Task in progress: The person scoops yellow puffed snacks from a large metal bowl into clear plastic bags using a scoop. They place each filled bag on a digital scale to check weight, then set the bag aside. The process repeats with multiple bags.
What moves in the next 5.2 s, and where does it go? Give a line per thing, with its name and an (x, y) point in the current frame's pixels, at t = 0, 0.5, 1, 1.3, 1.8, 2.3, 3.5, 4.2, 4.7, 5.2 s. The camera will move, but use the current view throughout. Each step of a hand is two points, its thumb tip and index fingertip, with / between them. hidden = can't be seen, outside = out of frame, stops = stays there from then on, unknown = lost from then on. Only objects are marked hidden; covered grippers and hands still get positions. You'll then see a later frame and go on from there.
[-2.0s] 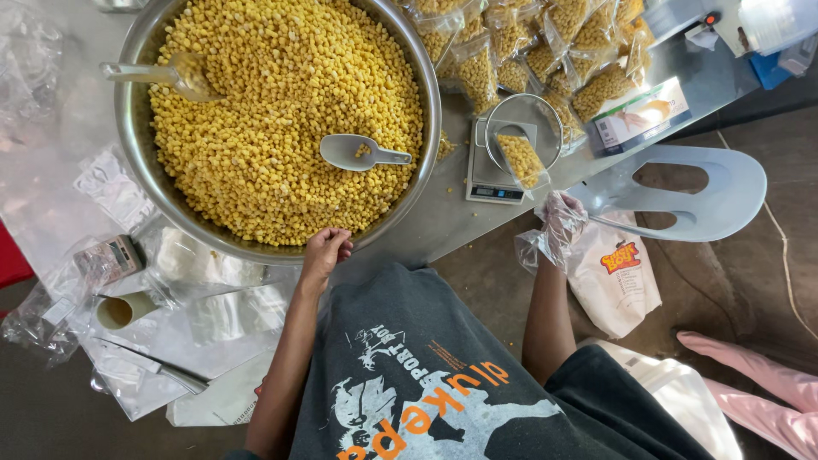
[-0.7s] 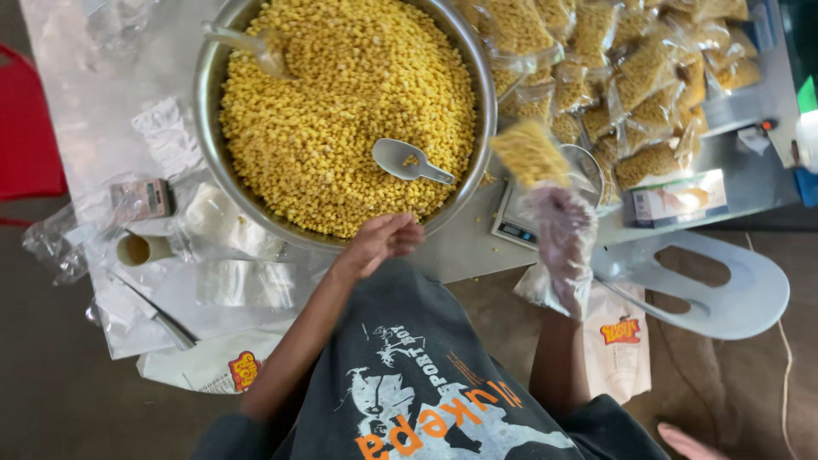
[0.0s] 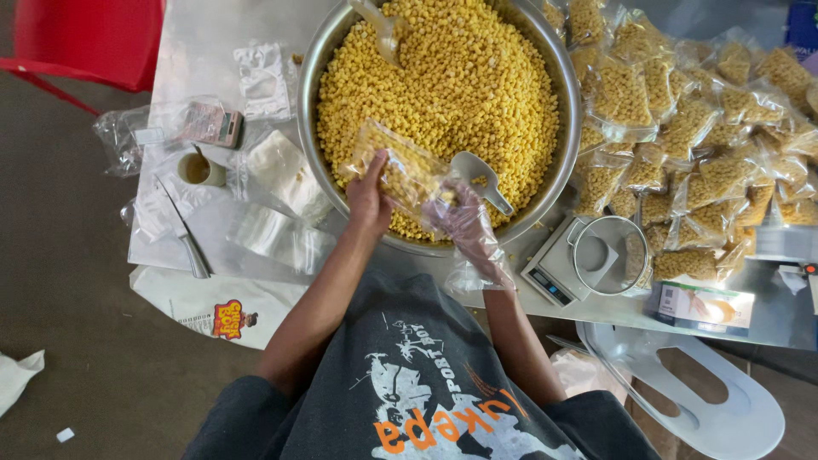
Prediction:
clear plastic bag of yellow snacks: (403, 172) (392, 167) (397, 168) (513, 195) (628, 262) (608, 253) (605, 255) (572, 200) (432, 188) (404, 185)
left hand: (382, 155)/(384, 152) (374, 151)/(370, 145) (360, 150)/(377, 147) (451, 180)/(464, 198) (465, 226)/(467, 237) (437, 236)/(438, 241) (435, 236)/(433, 243) (481, 210)/(490, 221) (424, 181)/(422, 171) (384, 174)/(384, 165)
right hand: (422, 207)/(434, 179) (417, 194)/(427, 167) (438, 176)/(448, 150) (556, 215)/(551, 198) (636, 279)/(638, 275) (598, 308)/(605, 304) (597, 285)/(619, 287) (615, 252)/(615, 232) (461, 237)/(472, 209) (447, 216)/(454, 198)

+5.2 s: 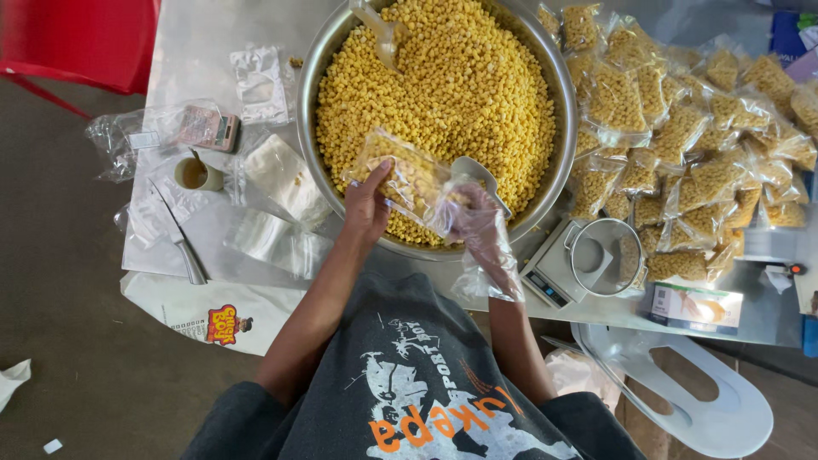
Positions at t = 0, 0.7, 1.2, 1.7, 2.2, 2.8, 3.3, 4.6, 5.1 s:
clear plastic bag of yellow snacks: (404, 178) (479, 217) (639, 261) (634, 262) (622, 262) (603, 257) (603, 257) (495, 200) (416, 194)
left hand: (384, 166)/(385, 157) (433, 197)/(446, 211) (448, 216)/(455, 227) (433, 219)/(441, 228) (429, 218)/(436, 228) (429, 227)/(432, 233) (425, 228)/(429, 236) (458, 197)/(475, 202) (403, 188)/(409, 178)
right hand: (446, 207)/(453, 190) (547, 226)/(522, 218) (660, 282)/(664, 276) (655, 282)/(657, 279) (635, 280)/(637, 277) (603, 312)/(609, 308) (602, 306)/(608, 302) (571, 243)/(583, 216) (451, 239)/(456, 217)

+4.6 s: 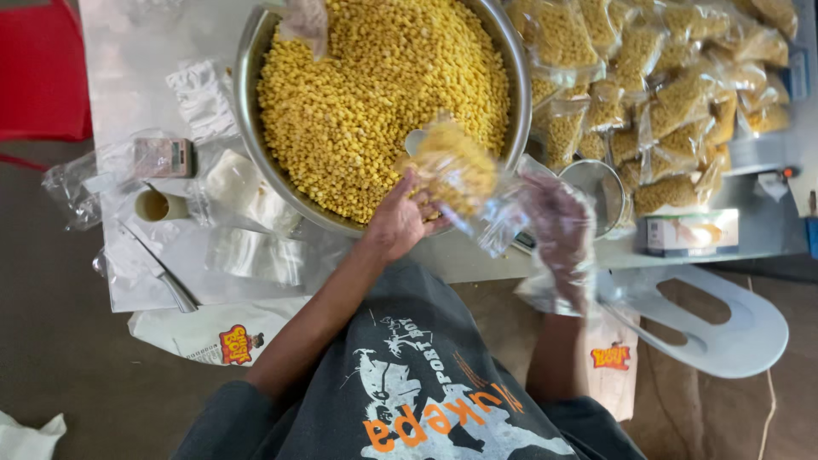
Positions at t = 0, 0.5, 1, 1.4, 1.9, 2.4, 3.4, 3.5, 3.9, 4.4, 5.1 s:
clear plastic bag of yellow snacks: (458, 172) (376, 183) (368, 191) (374, 211) (413, 191) (418, 197) (418, 191) (417, 192) (418, 210) (471, 199) hidden
left hand: (412, 178)/(432, 179) (351, 180)/(358, 168) (323, 198)/(346, 201) (348, 198)/(376, 208) (396, 178)/(384, 153) (415, 192)/(406, 182) (413, 185)/(408, 172) (413, 189)/(409, 182) (408, 202)/(416, 189) (411, 221)/(409, 206) (273, 259)/(270, 263)
right hand: (530, 202)/(537, 173) (413, 222)/(415, 199) (400, 203)/(395, 168) (383, 204)/(380, 192) (413, 169)/(416, 161) (426, 181)/(434, 179) (433, 179)/(442, 175) (431, 184)/(440, 175) (447, 202)/(454, 190) (549, 176)/(515, 168) (493, 141)/(489, 134)

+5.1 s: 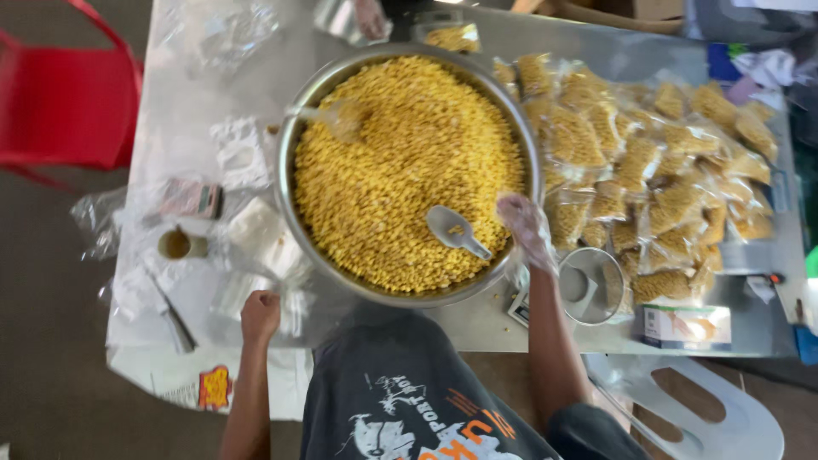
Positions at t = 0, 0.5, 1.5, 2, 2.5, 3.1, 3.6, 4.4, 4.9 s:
clear plastic bag: hidden (256, 282) (235, 280) (262, 296) (359, 273) (379, 272) (397, 264) (407, 260) (408, 250)
gray plastic scoop: (455, 230) (438, 228) (439, 219) (455, 227) stops
left hand: (276, 290)/(272, 293) (248, 291)/(227, 291) (216, 284)/(212, 283) (272, 263)/(269, 263) (361, 277)/(361, 283) (387, 287)/(381, 293) (409, 288)/(393, 288) (401, 271)/(391, 281) (408, 262)/(396, 272)
right hand: (506, 207)/(501, 200) (496, 257)/(495, 251) (451, 246)/(450, 242) (403, 251)/(399, 248) (361, 262)/(360, 278) (384, 281)/(377, 284) (396, 265)/(396, 276) (417, 276)/(422, 264) (427, 285)/(403, 271)

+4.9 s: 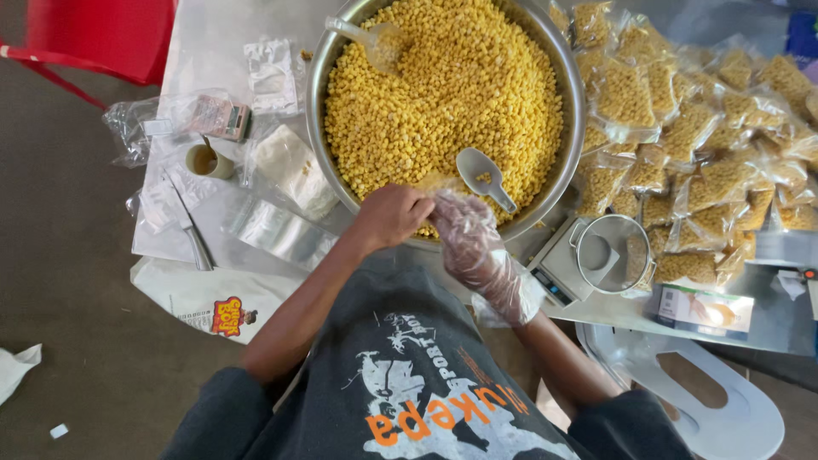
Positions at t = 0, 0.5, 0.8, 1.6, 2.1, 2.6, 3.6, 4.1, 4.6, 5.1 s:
clear plastic bag: (436, 194) (425, 120) (392, 120) (363, 169) (367, 169) (375, 159) (380, 175) (408, 196) (393, 195) (379, 179)
gray plastic scoop: (483, 176) (483, 176) (483, 176) (484, 186) (480, 188) (479, 174) (479, 174) (476, 184) (449, 181) (474, 170)
left hand: (435, 208)/(420, 219) (416, 186)/(395, 176) (427, 186)/(419, 130) (360, 157)/(369, 161) (356, 148)/(373, 152) (383, 159)/(401, 155) (440, 244)/(450, 164) (430, 222)/(418, 166) (412, 218)/(398, 168) (422, 204)/(411, 151)
right hand: (453, 231)/(430, 213) (469, 186)/(451, 160) (439, 215)/(420, 186) (501, 205)/(506, 191) (477, 197)/(490, 193) (445, 193)/(451, 185) (467, 230)/(426, 209) (488, 200)/(487, 197) (465, 168)/(458, 175) (502, 191)/(499, 165)

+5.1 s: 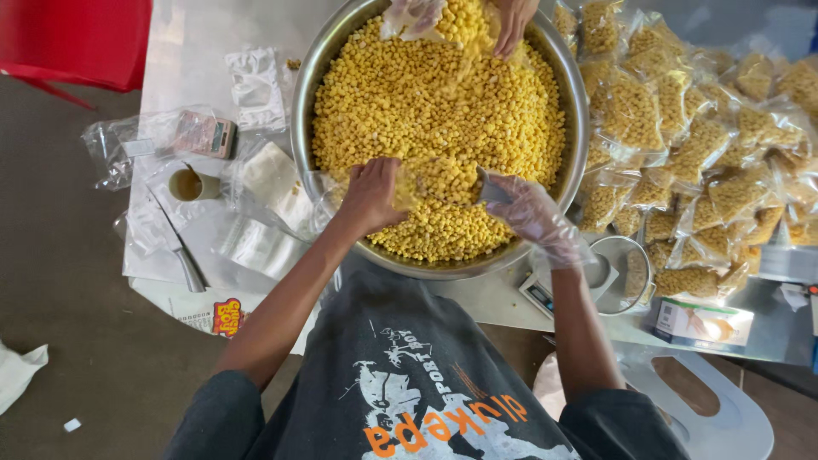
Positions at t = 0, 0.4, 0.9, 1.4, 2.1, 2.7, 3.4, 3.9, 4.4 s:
clear plastic bag: (364, 192) (377, 182) (412, 176) (413, 178) (399, 188) (404, 173) (437, 195) (523, 239) (603, 276)
gray plastic scoop: (460, 184) (464, 180) (469, 172) (464, 202) (476, 189) (493, 188) (479, 188) (469, 188) (469, 188)
left hand: (409, 216)/(397, 162) (432, 214)/(429, 156) (442, 204)/(432, 146) (432, 198)/(407, 139) (437, 218)/(434, 159) (423, 191)/(394, 144) (448, 213)/(437, 160) (506, 269)/(516, 196) (483, 262)/(490, 228)
right hand: (490, 206)/(487, 177) (508, 178)/(499, 171) (505, 181)/(499, 149) (485, 196)/(494, 196) (509, 189)/(508, 180) (520, 199)/(520, 188) (462, 195)/(443, 188) (568, 259)/(552, 252) (606, 293)/(596, 286)

